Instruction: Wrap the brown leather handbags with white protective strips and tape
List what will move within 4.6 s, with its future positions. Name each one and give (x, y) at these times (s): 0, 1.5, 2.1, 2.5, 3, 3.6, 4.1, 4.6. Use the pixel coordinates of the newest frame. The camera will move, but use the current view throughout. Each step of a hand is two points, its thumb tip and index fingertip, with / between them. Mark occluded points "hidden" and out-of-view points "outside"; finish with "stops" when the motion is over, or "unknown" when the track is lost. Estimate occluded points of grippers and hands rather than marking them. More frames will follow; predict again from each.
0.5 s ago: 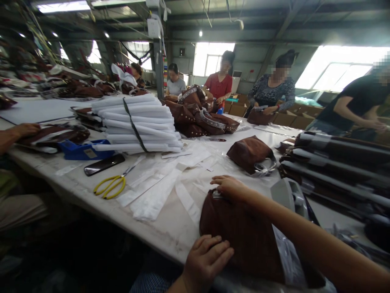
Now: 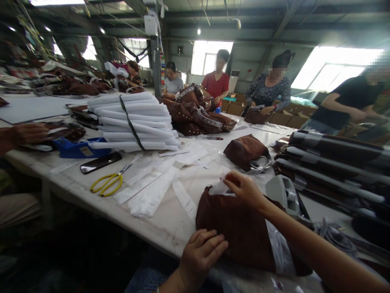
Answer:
brown leather handbag: (245, 228) (242, 228) (242, 227) (239, 221) (238, 222) (244, 230) (247, 225) (247, 224)
white protective strip: (219, 188) (213, 186) (216, 188) (213, 178) (213, 165) (220, 189) (230, 212) (226, 217)
left hand: (220, 249)/(228, 244) (218, 247)/(226, 244) (219, 246)/(226, 243) (223, 245)/(225, 244) (222, 246)/(226, 244) (219, 248)/(229, 242) (216, 243)/(226, 238) (212, 245)/(219, 238)
right hand: (224, 182)/(225, 181) (218, 193)/(213, 188) (213, 176)/(209, 176) (207, 179)/(208, 177) (213, 160)/(215, 161) (219, 180)/(223, 182) (235, 221)/(230, 198) (233, 250)/(221, 240)

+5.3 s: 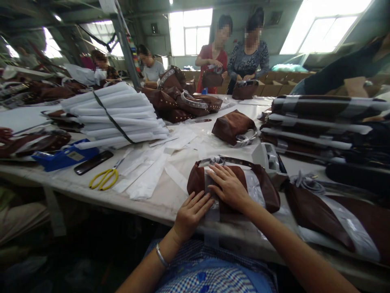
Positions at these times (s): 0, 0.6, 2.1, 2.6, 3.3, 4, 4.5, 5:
right hand: (212, 186)/(207, 173) (214, 200)/(207, 185) (224, 238)/(208, 233) (223, 231)/(209, 228) (217, 196)/(213, 198) (222, 203)/(214, 200) (225, 212)/(217, 210) (223, 236)/(213, 234)

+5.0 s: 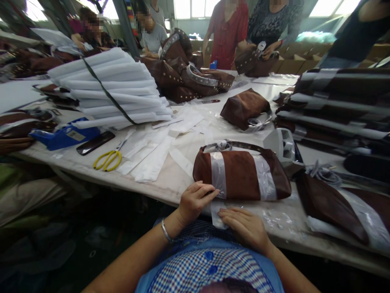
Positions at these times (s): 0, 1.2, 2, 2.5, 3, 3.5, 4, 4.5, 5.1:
white protective strip: (219, 176) (218, 170) hidden hidden (219, 173) (220, 173) (218, 173) (215, 169) (219, 184)
piece of clear tape: hidden hidden hidden (290, 146) (299, 153) (293, 171) (293, 176) (215, 181) (214, 179)
right hand: (231, 223)/(221, 221) (219, 172)/(225, 173) (286, 148)/(294, 153) (286, 147)/(290, 149) (309, 148)/(304, 154) (296, 170)/(294, 174) (309, 181)/(295, 177) (221, 187)/(225, 187) (216, 184)/(218, 182)

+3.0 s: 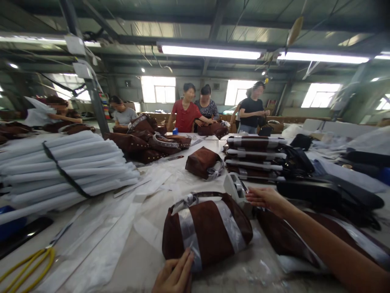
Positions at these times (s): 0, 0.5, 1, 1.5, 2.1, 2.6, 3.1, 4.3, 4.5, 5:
brown leather handbag: (207, 230) (207, 230) (207, 230) (207, 230) (207, 230) (207, 230) (207, 230) (209, 231) (208, 230) (200, 225)
white protective strip: (189, 236) (189, 235) (188, 236) (185, 232) (190, 251) (190, 252) (187, 244) (189, 238) (189, 238) (179, 234)
piece of clear tape: (244, 194) (248, 210) (246, 217) (186, 248) (185, 246) (184, 245) (183, 233) hidden hidden hidden
left hand: (184, 271)/(194, 255) (187, 273)/(194, 252) (188, 274)/(191, 247) (184, 264)/(180, 237) (182, 262)/(176, 238) (182, 264)/(177, 238) (183, 264)/(177, 237) (175, 263)/(176, 242) (172, 239)/(163, 223) (160, 253)/(134, 227)
right hand: (247, 188)/(247, 194) (249, 208)/(250, 212) (256, 218)/(247, 217) (192, 254)/(197, 252) (188, 251)/(190, 248) (185, 248)/(190, 235) (185, 231)/(186, 218) (203, 205)/(200, 198) (230, 209)/(231, 199) (242, 218)/(246, 204)

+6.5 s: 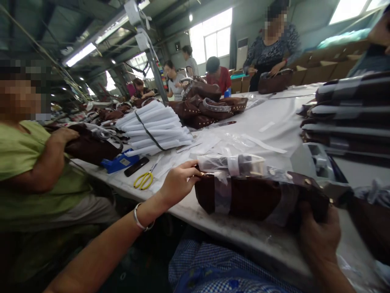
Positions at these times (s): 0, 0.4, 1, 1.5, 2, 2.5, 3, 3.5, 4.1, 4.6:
brown leather handbag: (256, 195) (255, 189) (243, 200) (240, 190) (249, 197) (249, 204) (247, 203) (239, 202) (235, 202) (238, 205)
white protective strip: (222, 194) (222, 189) (215, 199) (208, 189) (206, 188) (207, 186) (209, 191) (206, 189) (205, 195) (206, 197)
left hand: (199, 176)/(204, 175) (211, 179)/(195, 154) (209, 171)/(207, 171) (191, 170)/(185, 160) (249, 188)/(256, 186) (251, 195)/(253, 191) (254, 183)/(253, 185) (256, 193)/(257, 189) (255, 187)/(254, 189) (260, 198)/(261, 195)
right hand: (300, 202)/(311, 197) (297, 193)/(307, 188) (292, 183)/(285, 177) (289, 201)/(299, 186) (295, 210)/(303, 193) (294, 215)/(304, 196) (300, 212)/(317, 195) (290, 202)/(290, 195) (288, 199)/(286, 193) (300, 212)/(293, 209)

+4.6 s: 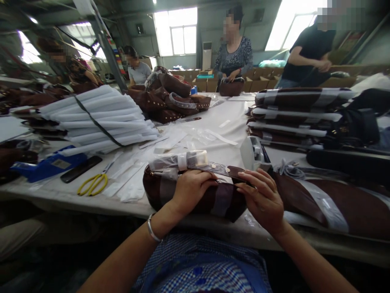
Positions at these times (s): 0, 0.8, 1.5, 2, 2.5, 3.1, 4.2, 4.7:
brown leather handbag: (197, 190) (197, 190) (195, 191) (201, 195) (224, 172) (196, 179) (198, 187) (202, 198)
white protective strip: (168, 189) (167, 188) (168, 192) (164, 198) (193, 138) (184, 156) (186, 160) (193, 168)
left hand: (216, 182)/(216, 179) (216, 189)/(217, 180) (214, 178)/(214, 178) (216, 197)/(213, 191) (202, 195)/(214, 189) (188, 175)/(192, 164) (182, 162)/(179, 154) (188, 161)/(185, 160)
right hand: (242, 188)/(237, 186) (244, 184)/(240, 182) (241, 181)/(240, 177) (237, 204)/(248, 173) (249, 219)/(241, 220) (208, 198)/(211, 174) (221, 189)/(224, 175) (230, 175)/(212, 187)

